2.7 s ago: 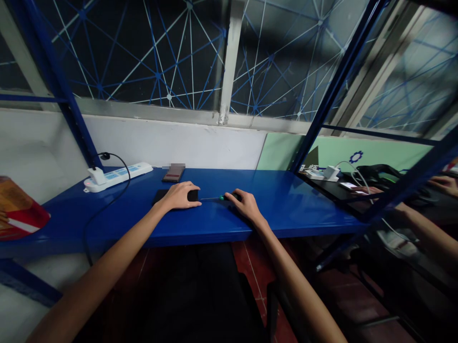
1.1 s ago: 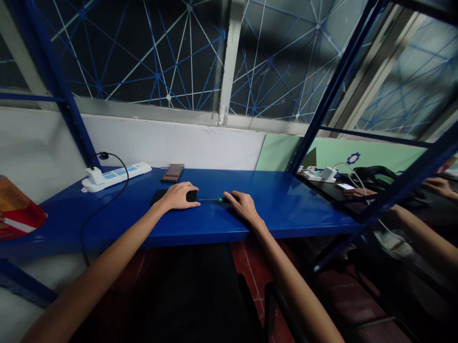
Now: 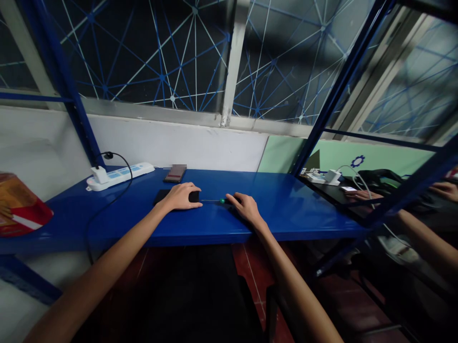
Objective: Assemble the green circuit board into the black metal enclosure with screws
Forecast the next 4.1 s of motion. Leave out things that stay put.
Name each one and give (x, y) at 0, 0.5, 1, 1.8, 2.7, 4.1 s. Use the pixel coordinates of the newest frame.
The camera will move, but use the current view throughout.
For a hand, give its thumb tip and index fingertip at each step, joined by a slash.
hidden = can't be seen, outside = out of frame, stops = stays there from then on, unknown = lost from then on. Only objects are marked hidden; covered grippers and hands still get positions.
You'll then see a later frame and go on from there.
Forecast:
green and black screwdriver: (223, 201) (224, 201) (225, 192) (214, 186) stops
left hand: (203, 204)/(202, 191) (203, 204)/(203, 188) (186, 186)/(191, 177) (189, 187)/(193, 182) (197, 201)/(195, 186) (174, 180)/(162, 173)
right hand: (227, 196)/(233, 204) (227, 197)/(231, 203) (230, 190)/(235, 200) (215, 183)/(222, 188) (218, 181)/(224, 187) (219, 181)/(225, 188)

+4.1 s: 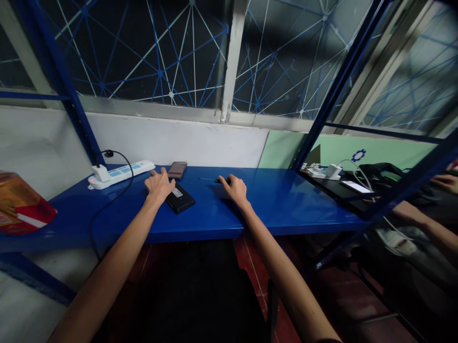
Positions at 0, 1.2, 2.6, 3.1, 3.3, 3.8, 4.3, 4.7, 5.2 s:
green and black screwdriver: (217, 180) (215, 180) (215, 182) (215, 181) (220, 181) (223, 195) stops
left hand: (174, 177)/(163, 170) (194, 183)/(194, 182) (192, 183)/(194, 183) (193, 183)/(195, 181) (190, 182)/(193, 181) (192, 180)/(187, 187) stops
right hand: (220, 177)/(226, 184) (219, 176)/(224, 186) (218, 178)/(224, 186) (220, 177)/(225, 185) (225, 177)/(230, 187) (228, 190)/(234, 201) stops

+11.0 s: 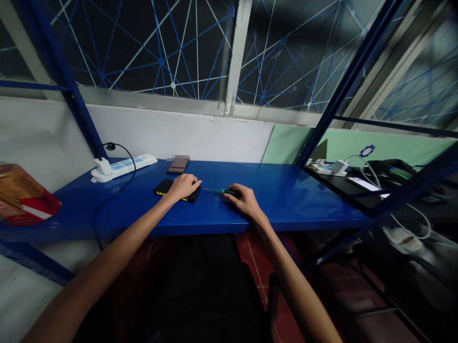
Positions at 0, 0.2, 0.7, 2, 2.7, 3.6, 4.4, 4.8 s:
left hand: (203, 182)/(195, 190) (202, 182)/(194, 190) (202, 181)/(194, 189) (202, 181)/(195, 190) (189, 181)/(194, 173) (194, 181)/(197, 174) (195, 180)/(194, 175) (197, 182)/(198, 179)

